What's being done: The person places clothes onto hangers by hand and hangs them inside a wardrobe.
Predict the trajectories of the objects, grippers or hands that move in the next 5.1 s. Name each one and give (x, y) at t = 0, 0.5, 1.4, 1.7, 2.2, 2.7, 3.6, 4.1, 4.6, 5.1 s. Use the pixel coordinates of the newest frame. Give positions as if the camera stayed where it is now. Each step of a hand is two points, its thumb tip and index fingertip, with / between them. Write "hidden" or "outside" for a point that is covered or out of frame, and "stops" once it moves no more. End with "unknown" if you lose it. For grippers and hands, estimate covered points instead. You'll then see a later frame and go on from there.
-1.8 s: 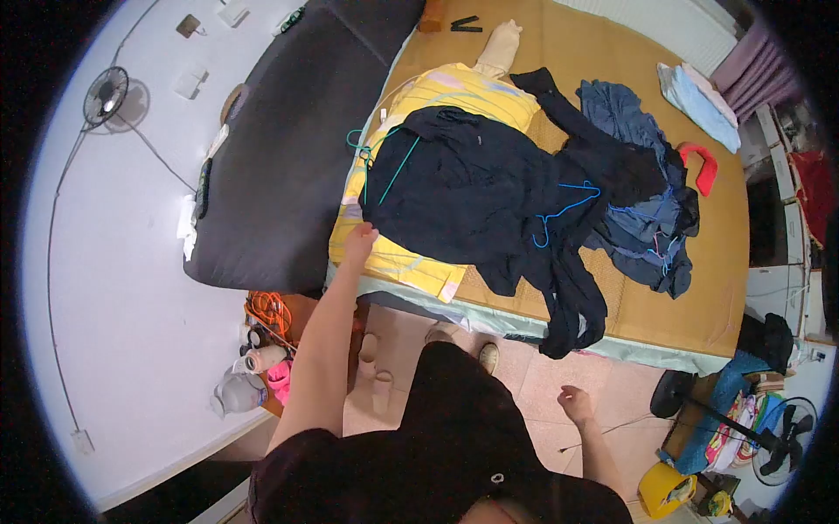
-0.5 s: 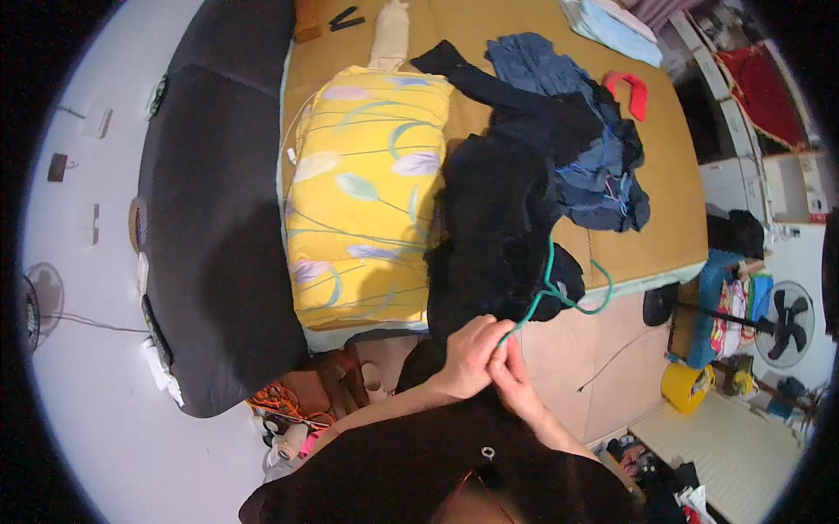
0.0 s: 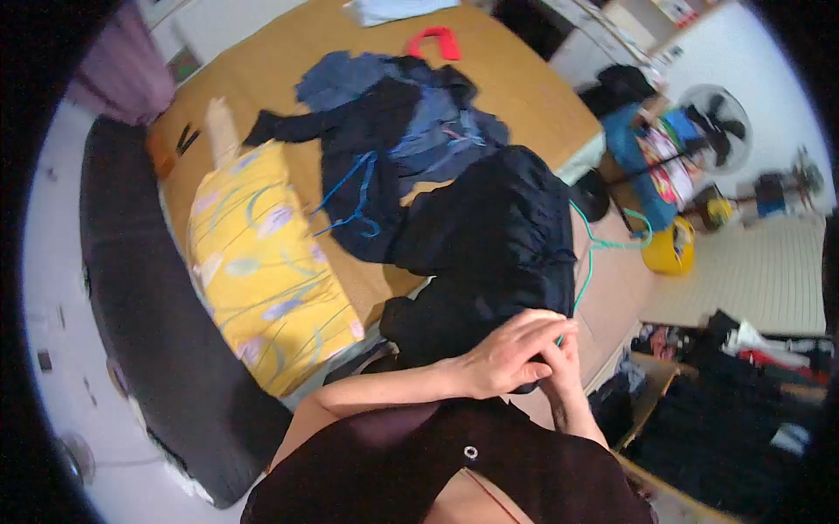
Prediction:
dark shorts on a green hanger: (498, 255) (649, 279) (683, 406) (690, 412) (682, 491) (713, 523) (738, 522) (737, 523) (737, 508) (737, 508)
left hand: (554, 374)/(569, 325) (631, 290)/(640, 270) (750, 358)/(754, 358) (756, 390)/(759, 391) (749, 464)/(756, 467) (733, 478)/(740, 480) (737, 456)/(743, 461) (740, 456)/(746, 458) (744, 467)/(748, 469) (746, 462)/(750, 465)
right hand: (536, 338)/(541, 320) (699, 357)/(693, 347) (723, 453)/(724, 451) (728, 473)/(729, 469) outside unknown

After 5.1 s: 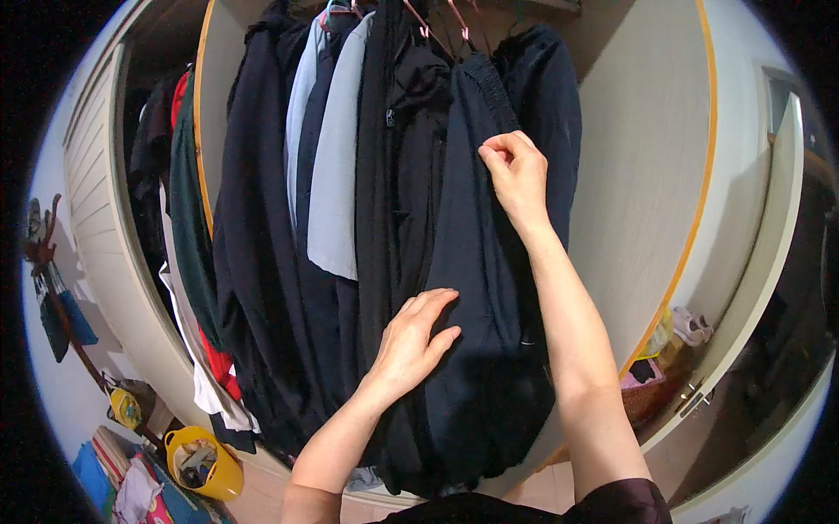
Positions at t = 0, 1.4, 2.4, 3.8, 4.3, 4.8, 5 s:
left hand: (455, 329)/(452, 295) (477, 161)/(462, 132) (501, 210)/(493, 197) unknown
right hand: (485, 150)/(490, 148) outside outside unknown

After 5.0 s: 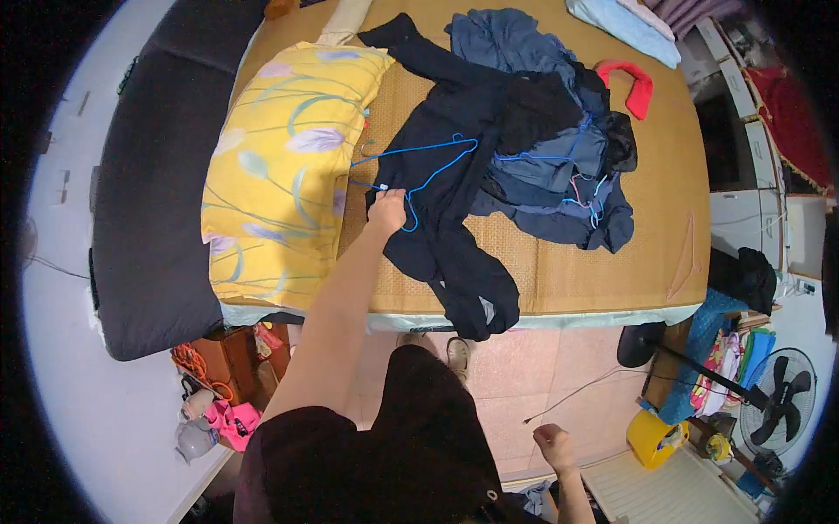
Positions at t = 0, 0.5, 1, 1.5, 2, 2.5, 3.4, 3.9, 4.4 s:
dark jacket with gray striped lining: (443, 190) (443, 190) (443, 190) (434, 197) (440, 210) (436, 227) (410, 228) (537, 88) (640, 139)
blue wire hanger: (413, 168) (433, 231) (475, 304) (446, 240) (376, 232) (357, 262) (614, 96) hidden hidden
left hand: (397, 207)/(403, 194) (428, 261)/(431, 259) (412, 216)/(408, 194) (378, 233)/(371, 221) (368, 263)/(377, 255) (384, 297)/(400, 290) (329, 228)/(338, 214) (352, 164)/(356, 120) outside
right hand: (536, 435)/(538, 432) (516, 377)/(517, 361) (516, 343)/(517, 340) (473, 306)/(469, 305) (408, 295)/(404, 288) (384, 319)/(377, 303) (580, 209)/(580, 163) unknown

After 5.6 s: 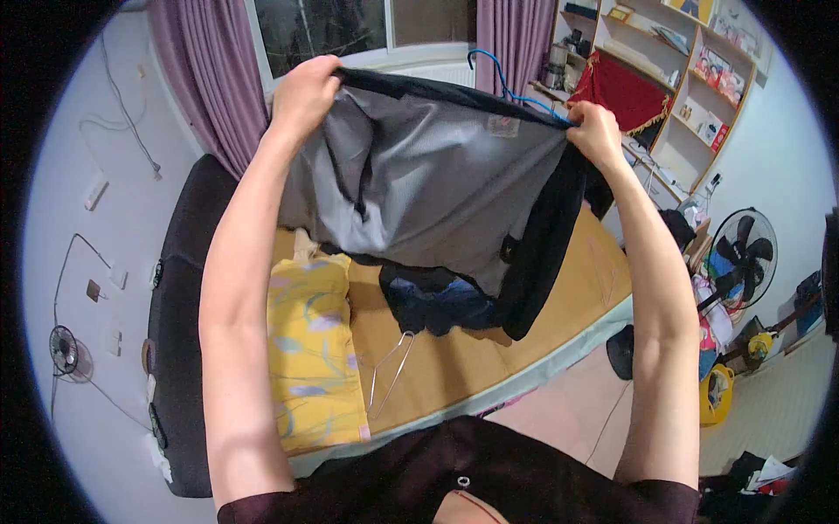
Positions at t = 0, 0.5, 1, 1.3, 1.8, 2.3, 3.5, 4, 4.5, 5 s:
dark jacket with gray striped lining: (433, 183) (436, 206) (458, 219) (493, 220) (555, 262) (583, 287) (722, 460) (591, 401) (435, 366) (423, 405)
blue wire hanger: (514, 97) (515, 118) (545, 129) (563, 136) (687, 261) (665, 433) (674, 426) (632, 384) (562, 330) (533, 327)
left hand: (336, 73)/(336, 64) (334, 112)/(331, 110) (336, 23)/(353, 16) outside (612, 5)/(642, 23) (690, 15)/(693, 18) (774, 413)/(771, 391) (532, 458)/(543, 442) (367, 352)/(385, 352) (357, 443)/(369, 438)
right hand: (573, 132)/(572, 115) (560, 177)/(553, 158) (595, 204)/(589, 193) (616, 240)/(610, 232) (696, 328)/(695, 304) (703, 449)/(701, 440) (725, 397)/(729, 388) (669, 347)/(668, 334) (563, 280)/(547, 283) (529, 297)/(528, 299)

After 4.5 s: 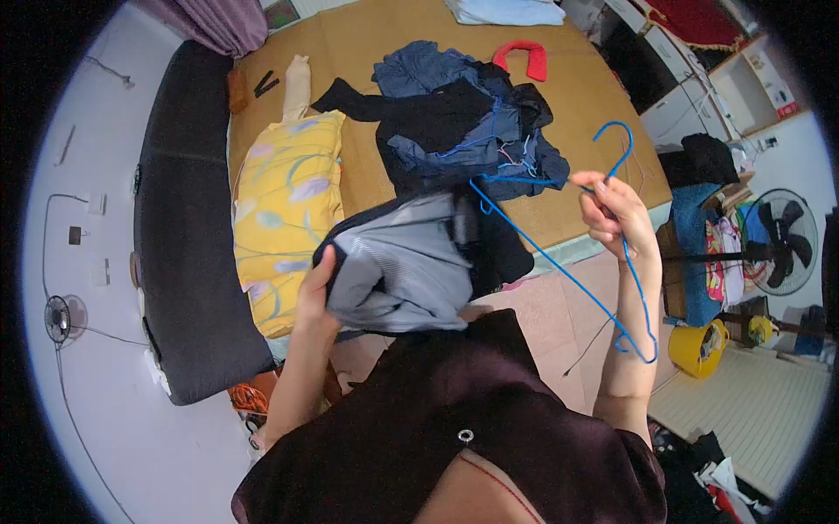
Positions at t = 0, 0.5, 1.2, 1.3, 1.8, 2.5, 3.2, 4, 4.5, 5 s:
dark jacket with gray striped lining: (413, 262) (401, 301) (380, 334) (377, 338) (358, 341) (336, 265) (541, 299) (720, 384) (742, 375) (729, 382)
blue wire hanger: (583, 242) (546, 212) (531, 216) stops
silver metal hanger: (374, 249) (374, 249) (374, 249) (377, 242) (375, 238) (431, 168) (515, 313) (713, 404) (786, 361) (791, 426)
left hand: (325, 245)/(352, 241) (319, 352)/(336, 341) (332, 432)/(334, 418) (331, 434)/(331, 420) (319, 433)/(314, 422) (259, 306)/(263, 285) (496, 370)/(476, 341) (699, 357)/(705, 347) (741, 426)/(766, 407) (710, 337)/(728, 305)
right hand: (601, 182)/(578, 179) (547, 178)/(546, 180) (387, 237)/(386, 234) (372, 248)/(372, 244) (352, 243)/(356, 242) (470, 197)/(462, 198) (534, 314)/(521, 318) (751, 403)/(752, 398) (764, 359)/(763, 358) (786, 419)/(786, 418)

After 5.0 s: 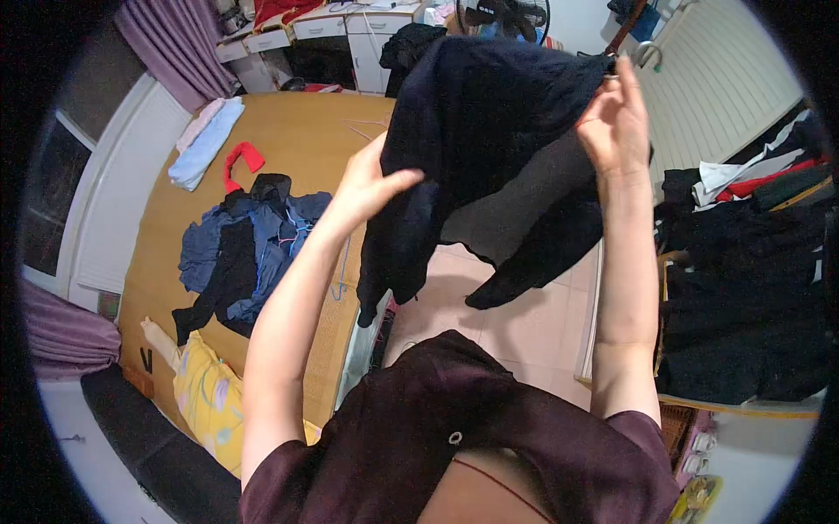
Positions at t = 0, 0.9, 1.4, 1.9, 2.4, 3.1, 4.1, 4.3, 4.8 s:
dark jacket with gray striped lining: (492, 164) (676, 188) (740, 269) (764, 303) (770, 302) (771, 276) (767, 247) (766, 249) (757, 239)
left hand: (418, 176)/(409, 133) (504, 73)/(512, 60) (580, 289)/(596, 280) (665, 263)/(659, 222) (661, 241)/(667, 239) (630, 235)/(639, 234) (729, 203)/(739, 167) (732, 186)/(737, 185) (738, 165)/(740, 176)

